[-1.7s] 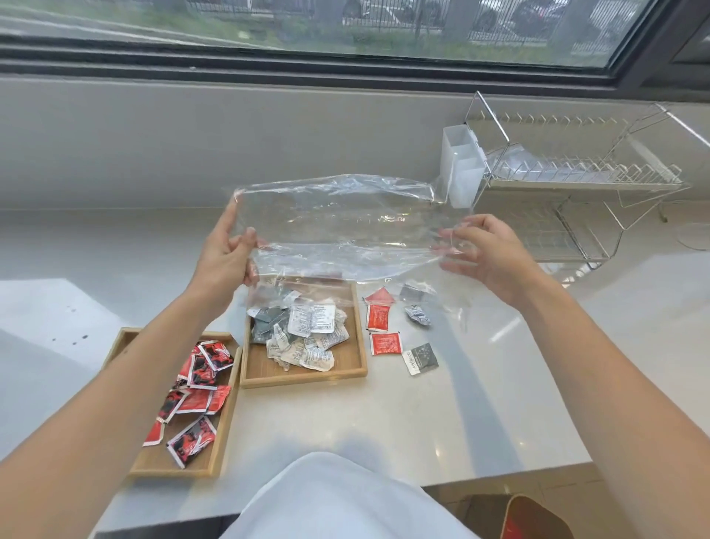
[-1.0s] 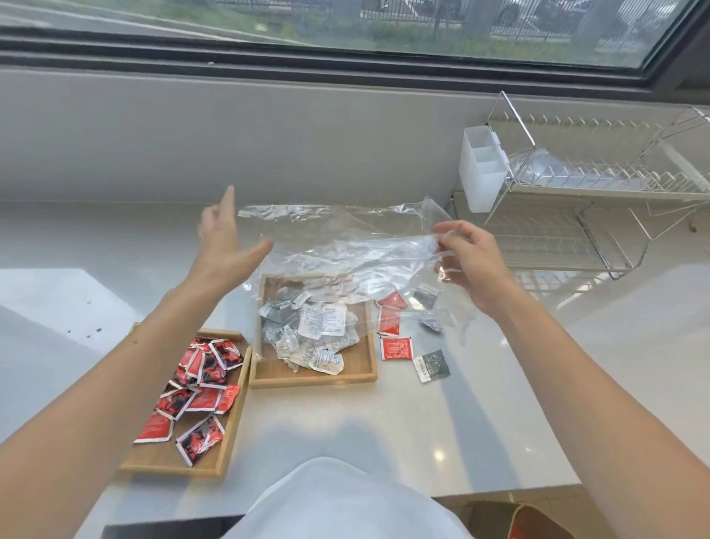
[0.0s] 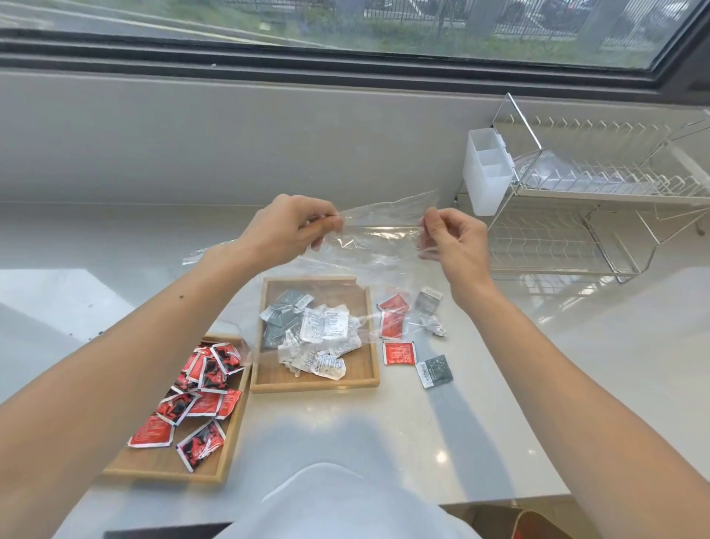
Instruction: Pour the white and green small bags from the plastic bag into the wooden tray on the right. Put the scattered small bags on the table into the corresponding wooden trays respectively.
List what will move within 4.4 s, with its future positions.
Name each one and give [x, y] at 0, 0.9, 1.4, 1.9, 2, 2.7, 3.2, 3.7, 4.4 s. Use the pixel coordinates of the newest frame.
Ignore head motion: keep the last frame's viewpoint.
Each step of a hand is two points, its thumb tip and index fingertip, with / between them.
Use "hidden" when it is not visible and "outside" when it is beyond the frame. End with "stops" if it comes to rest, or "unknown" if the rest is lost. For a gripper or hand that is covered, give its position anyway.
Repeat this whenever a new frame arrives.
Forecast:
clear plastic bag: [327, 272] [325, 253] [331, 233] [332, 244] [338, 240] [334, 248] [330, 240] stops
left hand: [341, 217]/[336, 233] [296, 204]/[291, 206] [306, 179]/[302, 166] [347, 229]/[339, 212] [350, 238]/[341, 217] [340, 251]/[334, 223] [341, 237]/[334, 222] [378, 272]/[377, 253] [406, 352]/[407, 333]
right hand: [427, 210]/[419, 224] [399, 263]/[399, 261] [398, 234]/[399, 233] [395, 224]/[402, 217] [383, 217]/[391, 206] [366, 245]/[368, 228] [373, 242]/[375, 226] [413, 276]/[420, 251] [445, 368]/[447, 340]

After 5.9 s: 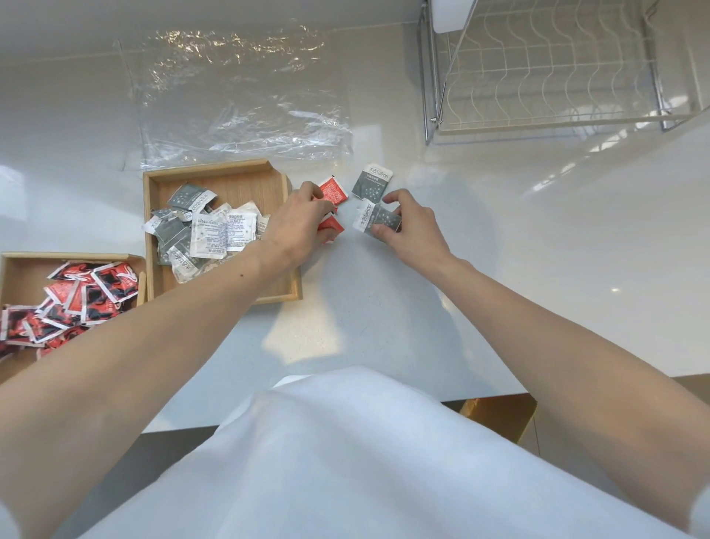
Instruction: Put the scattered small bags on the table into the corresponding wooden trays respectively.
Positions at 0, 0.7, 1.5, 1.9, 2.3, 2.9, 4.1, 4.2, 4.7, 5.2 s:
bunch of red sachets: [331, 209] [330, 210] [331, 207] [328, 208] [303, 216] [150, 286] [86, 367] [88, 365] stops
bunch of green and white sachets: [376, 210] [374, 212] [371, 193] [372, 196] [374, 202] [255, 254] [238, 273] [239, 273] [243, 274] [245, 279]
left hand: [333, 235]/[328, 217] [337, 228]/[326, 217] [333, 218]/[319, 184] [335, 220]/[323, 211] [316, 218]/[306, 210] [145, 288]/[156, 272] [84, 366]/[77, 342] [88, 366]/[77, 339] [94, 366]/[73, 337] [90, 281]/[90, 260]
right hand: [372, 226]/[384, 204] [371, 225]/[385, 213] [370, 202]/[383, 175] [373, 204]/[384, 181] [371, 217]/[377, 200] [246, 266]/[257, 241] [242, 281]/[238, 261] [242, 280]/[241, 257] [246, 280]/[252, 256] [245, 239]/[263, 210]

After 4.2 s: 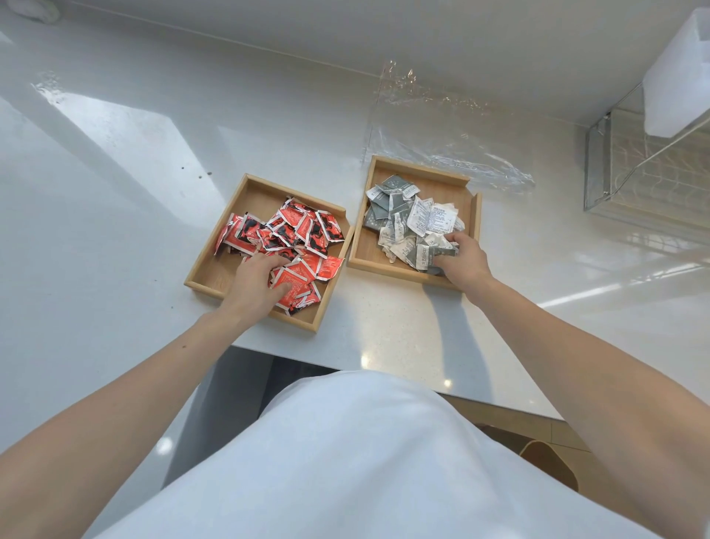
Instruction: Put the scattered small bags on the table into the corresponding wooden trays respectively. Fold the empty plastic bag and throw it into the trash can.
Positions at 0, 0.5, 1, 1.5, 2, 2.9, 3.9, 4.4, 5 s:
clear plastic bag: [444, 136] [444, 136] [444, 136] [444, 136] [442, 144] [483, 73] outside outside hidden
left hand: [292, 283]/[286, 259] [297, 285]/[288, 256] [358, 212]/[358, 198] [448, 138]/[446, 123] [450, 117]/[453, 88] [442, 52]/[435, 48] outside unknown
right hand: [439, 258]/[441, 241] [440, 259]/[446, 243] [464, 225]/[479, 210] [498, 169]/[528, 165] [506, 162]/[536, 166] [555, 79]/[557, 59] outside outside unknown

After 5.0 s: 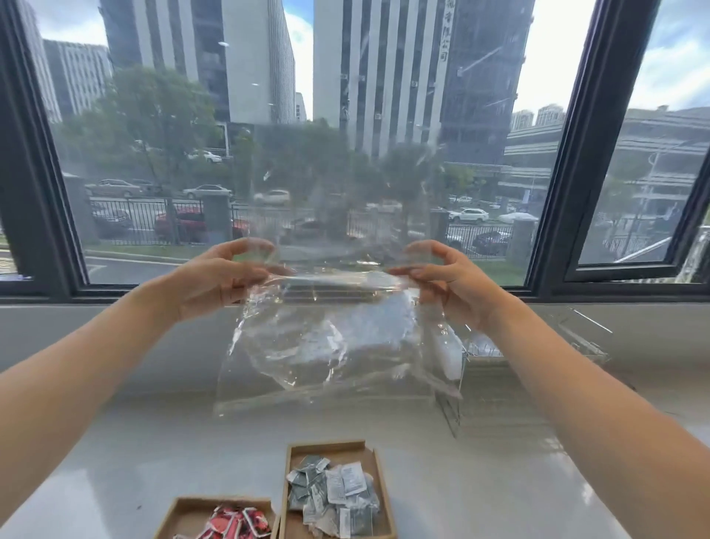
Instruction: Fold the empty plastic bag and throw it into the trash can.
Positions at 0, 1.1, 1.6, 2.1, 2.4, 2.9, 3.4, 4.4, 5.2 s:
clear plastic bag: [339, 278] [331, 310] [325, 268] [339, 269] [339, 297] [364, 303] [446, 337] outside outside
left hand: [266, 286]/[277, 261] [313, 283]/[313, 282] [301, 250]/[298, 247] [294, 279]/[302, 259] [273, 277]/[283, 261] [325, 306]/[325, 247] [415, 335]/[428, 320] outside outside
right hand: [411, 279]/[407, 260] [373, 218]/[361, 209] [404, 243]/[364, 250] [378, 275]/[374, 257] [383, 267]/[392, 274] [431, 284]/[404, 277] [510, 299]/[477, 300] outside outside

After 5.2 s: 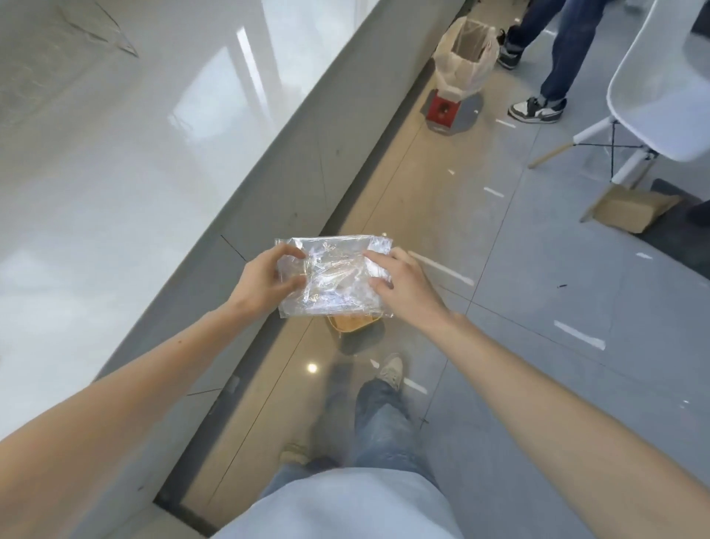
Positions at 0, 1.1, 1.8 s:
clear plastic bag: [335, 276] [350, 287] [352, 284]
left hand: [305, 280]/[306, 262] [331, 282]/[337, 272] [341, 286]/[345, 275]
right hand: [372, 278]/[367, 250] [357, 302]/[366, 290] [357, 305]/[362, 301]

